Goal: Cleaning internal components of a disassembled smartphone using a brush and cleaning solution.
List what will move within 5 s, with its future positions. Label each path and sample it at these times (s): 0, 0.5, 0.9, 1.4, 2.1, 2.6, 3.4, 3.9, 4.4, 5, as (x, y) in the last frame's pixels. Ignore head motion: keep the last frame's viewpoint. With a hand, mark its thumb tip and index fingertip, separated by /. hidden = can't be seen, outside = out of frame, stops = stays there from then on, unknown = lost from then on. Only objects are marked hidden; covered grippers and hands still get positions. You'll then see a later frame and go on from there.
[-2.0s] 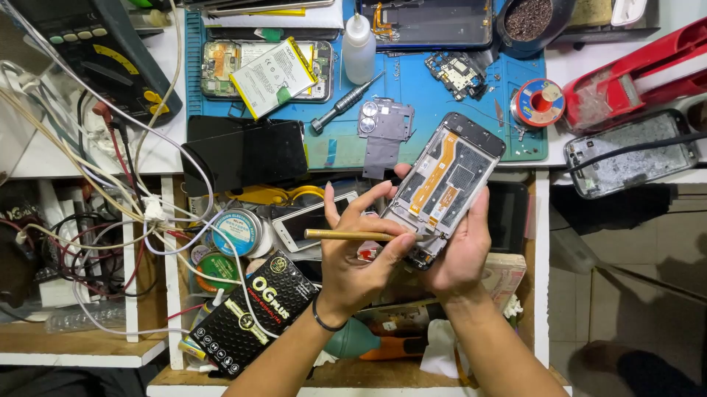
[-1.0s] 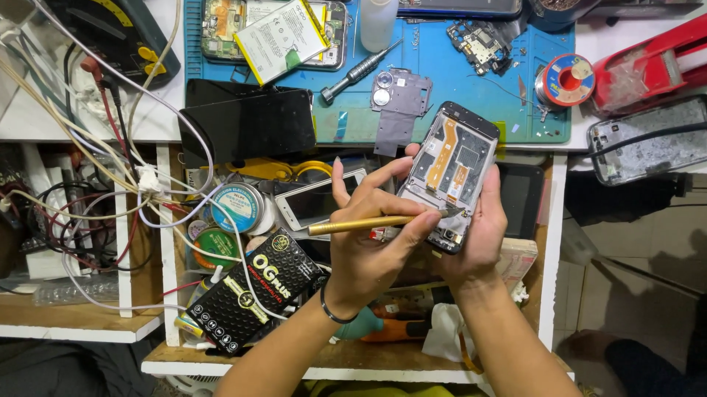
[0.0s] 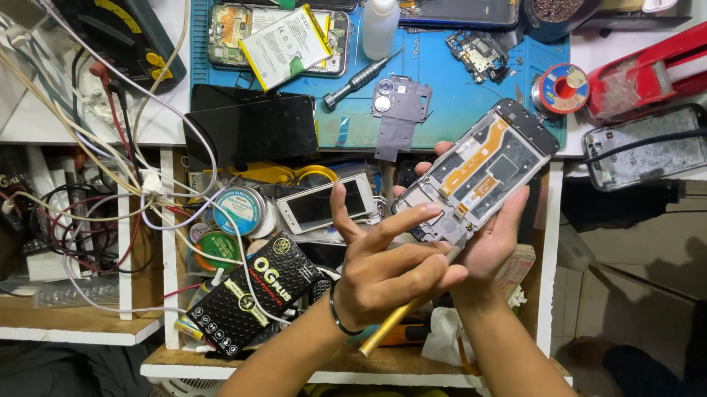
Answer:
disassembled smartphone frame with orange flex cables: (475, 179) (472, 180) (471, 180) (485, 179) (514, 192) (433, 154) (442, 200) (437, 215) stops
gold-handled precision knife: (398, 315) (400, 316) (404, 319) (288, 223) (360, 239) (275, 198) (255, 193) (292, 187) (272, 186) (276, 172)
left hand: (463, 272)/(441, 274) (467, 269)/(442, 276) (470, 268)/(442, 279) (299, 214)/(317, 200) (414, 220)/(375, 225) (333, 165)/(297, 175) (302, 172)/(336, 151) (359, 195)/(345, 176) (326, 190)/(318, 176) (347, 183)/(323, 173)
right hand: (525, 192)/(466, 141) (524, 190)/(459, 145) (524, 190)/(456, 143) (537, 195)/(484, 136) (522, 238)/(482, 160) (554, 222)/(480, 140) (489, 181)/(403, 189) (481, 181)/(397, 198) (478, 184)/(398, 205) (474, 174)/(399, 201)

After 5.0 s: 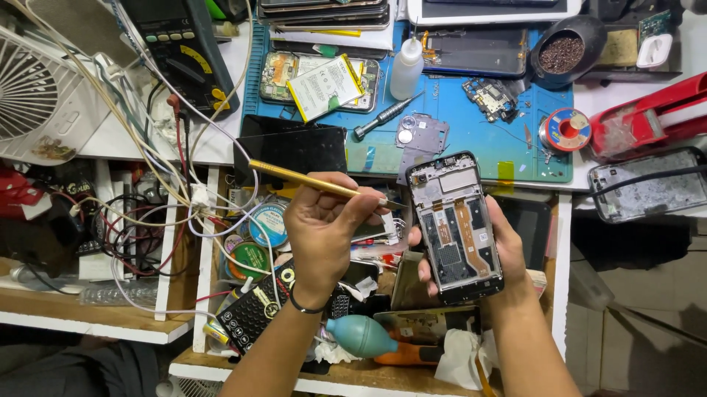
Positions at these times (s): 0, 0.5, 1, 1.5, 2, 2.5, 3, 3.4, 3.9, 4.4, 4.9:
disassembled smartphone frame with orange flex cables: (455, 227) (445, 237) (446, 240) (448, 243) (447, 242) (445, 243) (444, 246) (441, 247) (440, 248) (434, 249) (436, 252)
gold-handled precision knife: (318, 185) (334, 201) (334, 199) (337, 198) (338, 191) stops
left hand: (377, 197)/(357, 188) (393, 207)/(374, 201) (391, 215)/(379, 207) (390, 215)/(380, 209) (388, 210)/(378, 205) (385, 207)/(375, 203) (386, 215)/(378, 210) (385, 212)/(379, 209) (381, 212)/(375, 207) stops
right hand: (488, 197)/(420, 217) (482, 210)/(415, 225) (483, 212)/(411, 239) (483, 217)/(411, 228) (479, 216)/(407, 231) (475, 215)/(404, 231) (482, 210)/(402, 236) (477, 215)/(401, 236) (474, 213)/(399, 236) (463, 212)/(389, 243) (464, 215)/(390, 241)

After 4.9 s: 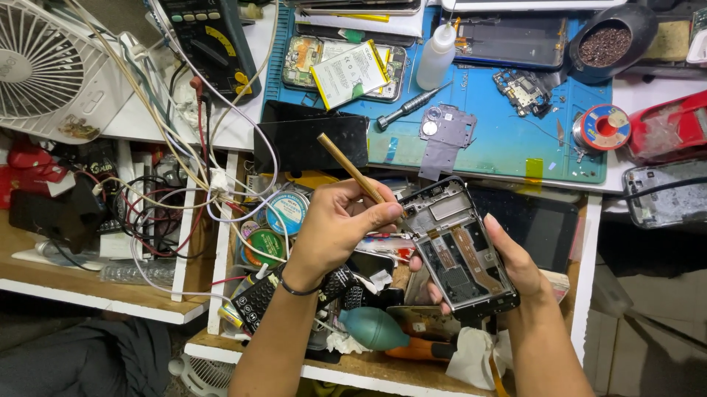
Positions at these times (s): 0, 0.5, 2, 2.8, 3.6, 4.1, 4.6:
left hand: (400, 207)/(396, 200) (401, 207)/(396, 199) (400, 212)/(396, 204) (398, 212)/(390, 190) (397, 210)/(393, 201) (404, 207)/(394, 192) (293, 165)/(256, 159)
right hand: (491, 212)/(412, 235) (491, 213)/(412, 232) (487, 207)/(412, 251) (486, 207)/(410, 248) (485, 209)/(409, 241) (484, 215)/(412, 229) (489, 204)/(415, 252)

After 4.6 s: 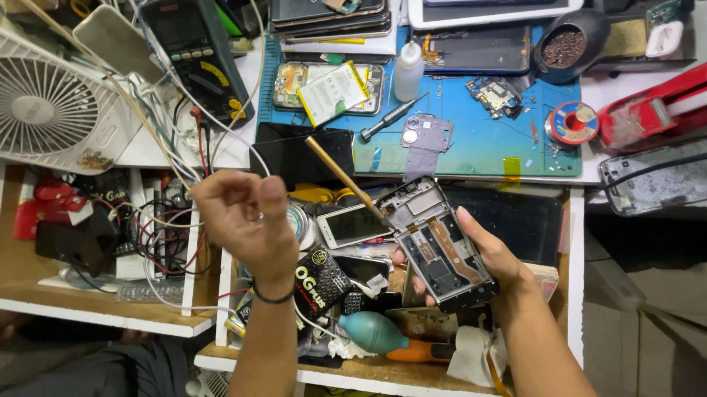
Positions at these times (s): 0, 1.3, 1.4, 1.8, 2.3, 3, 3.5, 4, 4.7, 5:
translucent squeeze bottle with needle tip: (408, 73) (346, 302) (351, 306) (356, 307) (352, 314) (353, 314) (353, 314) (353, 314) (356, 309) (371, 292)
left hand: (272, 175)/(241, 172) (361, 318)/(359, 280) (361, 320)/(363, 299) (370, 305)/(366, 294) (371, 306)/(365, 305) (373, 306)/(362, 311) (371, 307)/(365, 308) (372, 305)/(363, 310) (372, 307)/(372, 295) (388, 311)/(387, 264)
right hand: (461, 201)/(397, 251) (454, 211)/(397, 238) stops

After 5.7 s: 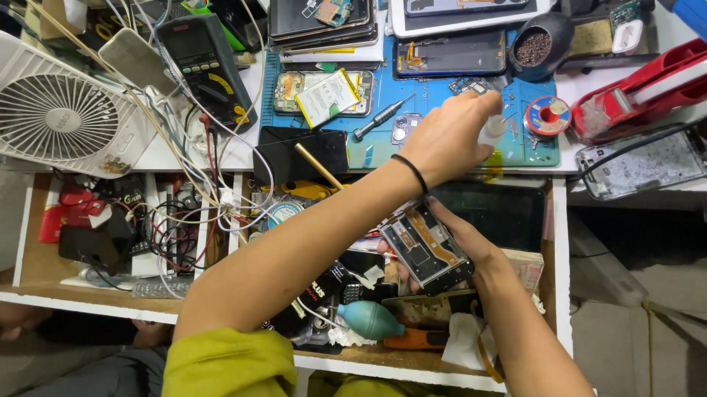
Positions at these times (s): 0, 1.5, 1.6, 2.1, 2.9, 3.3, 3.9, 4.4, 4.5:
disassembled smartphone frame with orange flex cables: (424, 245) (419, 222) (421, 221) (419, 222) (413, 234) (416, 224) (403, 222) (422, 224) (413, 224)
gold-handled precision knife: (325, 172) (347, 157) (349, 155) (349, 156) (342, 163) (333, 168) (323, 174) (370, 166) (358, 165)
left hand: (481, 151)/(495, 113) (341, 184)/(343, 157) (345, 168)/(350, 144) (365, 171)/(366, 158) (363, 192)/(363, 180) unknown
right hand: (431, 191)/(380, 241) (444, 188)/(386, 221) (445, 188)/(388, 219) (437, 208)/(390, 213) (402, 236)/(405, 229) (420, 226)/(410, 225) (404, 226)/(391, 220) (401, 221)/(406, 224) (397, 222)/(400, 225)

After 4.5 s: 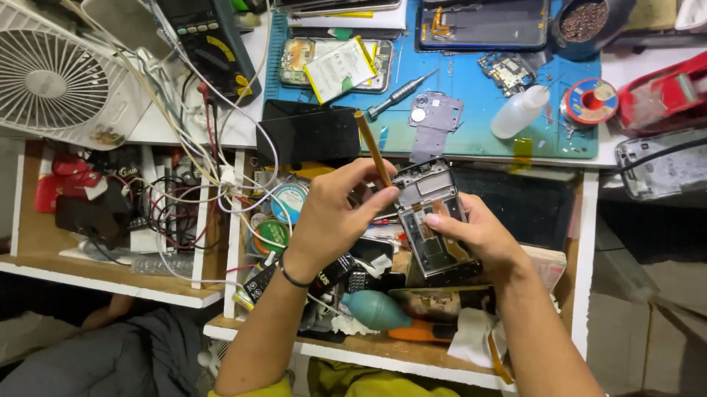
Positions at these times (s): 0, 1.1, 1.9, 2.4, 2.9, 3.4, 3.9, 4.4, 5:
disassembled smartphone frame with orange flex cables: (436, 219) (414, 226) (415, 229) (413, 230) (412, 229) (415, 228) (415, 229) (416, 227) (428, 208)
gold-handled precision knife: (376, 156) (333, 168) (336, 175) (329, 175) (328, 170) (331, 169) (332, 173) (334, 167) (275, 195)
left hand: (400, 189)/(398, 173) (361, 196)/(363, 188) (362, 201)/(366, 193) (359, 201)/(365, 195) (359, 197)/(361, 190) (362, 197)/(365, 187) (359, 198)/(362, 188) (360, 195)/(363, 186) (309, 213)/(308, 216)
right hand: (418, 218)/(422, 221) (400, 219)/(401, 221) (397, 222)/(399, 225) (396, 222)/(398, 223) (397, 221)/(398, 223) (398, 221)/(398, 223) (400, 220)/(399, 221) (400, 218)/(399, 218) (417, 198)/(417, 197)

